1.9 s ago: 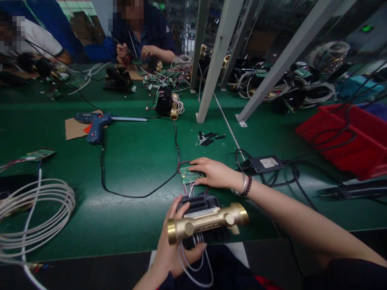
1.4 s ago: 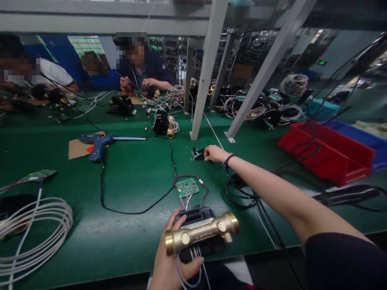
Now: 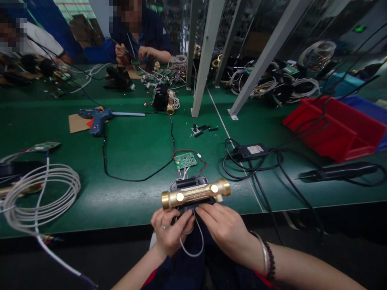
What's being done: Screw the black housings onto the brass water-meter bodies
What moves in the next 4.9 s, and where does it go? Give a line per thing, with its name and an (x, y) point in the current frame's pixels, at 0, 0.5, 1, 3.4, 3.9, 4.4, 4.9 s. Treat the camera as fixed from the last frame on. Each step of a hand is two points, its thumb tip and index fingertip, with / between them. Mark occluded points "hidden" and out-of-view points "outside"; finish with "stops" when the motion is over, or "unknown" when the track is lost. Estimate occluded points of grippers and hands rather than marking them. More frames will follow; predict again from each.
brass water meter with black housing: (195, 195) (193, 195) (192, 194) (193, 196) (189, 195) (188, 195) (185, 195)
black electric screwdriver: (342, 172) (342, 172) (342, 172) (307, 225) (272, 206) (276, 201) (281, 197)
left hand: (187, 213)/(190, 212) (184, 212)/(188, 213) (185, 212)/(189, 212) (189, 213)/(191, 212) (189, 214)/(191, 212) (189, 216)/(191, 213) (176, 227)/(184, 222)
right hand: (204, 217)/(195, 214) (195, 134)/(194, 135) (191, 132)/(191, 132) (241, 216)/(258, 191) (209, 200)/(220, 181) unknown

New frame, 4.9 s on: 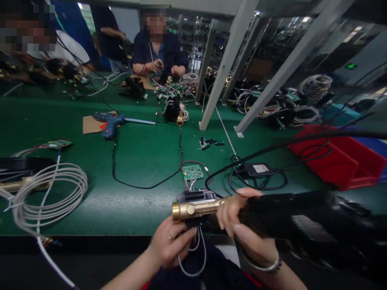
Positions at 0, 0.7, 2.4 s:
brass water meter with black housing: (197, 209) (210, 210) (201, 208)
black electric screwdriver: (296, 222) (384, 232) (281, 243)
left hand: (183, 242)/(191, 237) (204, 145)/(199, 148) (195, 227)/(194, 225)
right hand: (257, 225)/(260, 193) (349, 222)/(339, 203) (240, 246)/(248, 209)

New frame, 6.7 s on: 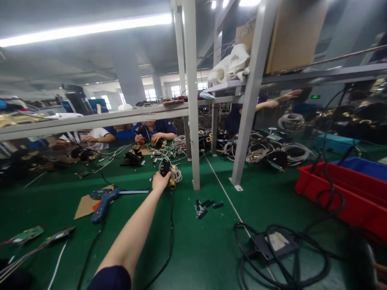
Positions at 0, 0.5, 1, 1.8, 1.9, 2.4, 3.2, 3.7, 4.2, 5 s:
brass water meter with black housing: (167, 173) (155, 159) (73, 181) outside outside outside outside outside outside outside
left hand: (169, 173)/(162, 172) (141, 156)/(143, 165) (9, 197)/(39, 194) outside outside outside outside outside outside outside

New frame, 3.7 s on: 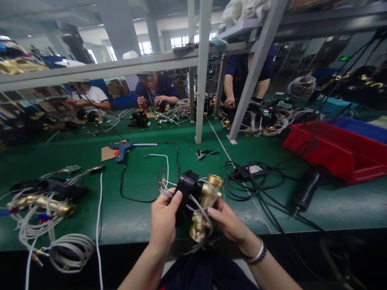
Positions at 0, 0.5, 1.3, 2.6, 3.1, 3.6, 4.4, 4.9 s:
brass water meter with black housing: (196, 203) (194, 200) (199, 201) (238, 235) (212, 221) (213, 221) (194, 217) (190, 211)
left hand: (183, 191)/(181, 188) (180, 200)/(178, 197) (184, 196)/(185, 192) (181, 186)/(188, 187) (182, 179)/(188, 180) (176, 175)/(182, 175) (183, 184)/(193, 185) (172, 191)/(186, 182)
right hand: (208, 207)/(201, 191) (221, 183)/(219, 181) (199, 209)/(199, 205) unknown

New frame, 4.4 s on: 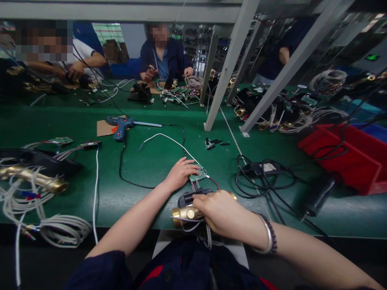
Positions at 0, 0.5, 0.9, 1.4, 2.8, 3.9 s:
brass water meter with black housing: (200, 209) (202, 206) (206, 206) (204, 206) (207, 202) (206, 204)
left hand: (187, 173)/(199, 175) (176, 179)/(193, 172) (186, 218)/(186, 206) (179, 217)/(182, 219) unknown
right hand: (209, 213)/(199, 211) (220, 208)/(209, 205) (212, 232)/(213, 240) (201, 207)/(191, 202) (213, 219)/(209, 234) (212, 224)/(206, 227)

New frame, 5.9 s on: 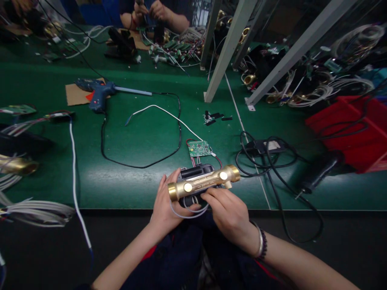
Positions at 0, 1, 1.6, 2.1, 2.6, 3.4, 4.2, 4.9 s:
brass water meter with black housing: (203, 184) (210, 183) (213, 183) (212, 182) (214, 183) (213, 186) (209, 184) (207, 188)
left hand: (197, 204)/(184, 172) (205, 201)/(193, 169) (205, 201)/(196, 167) (206, 202)/(194, 168) (208, 202)/(195, 169) (205, 206)/(194, 171) (206, 206)/(190, 170) (200, 205)/(189, 170)
right hand: (216, 200)/(201, 198) (226, 196)/(216, 196) (226, 203)/(215, 200) (224, 196)/(217, 194) (226, 198)/(219, 199) (218, 210)/(212, 207) (210, 214)/(204, 211) (206, 154)/(196, 147)

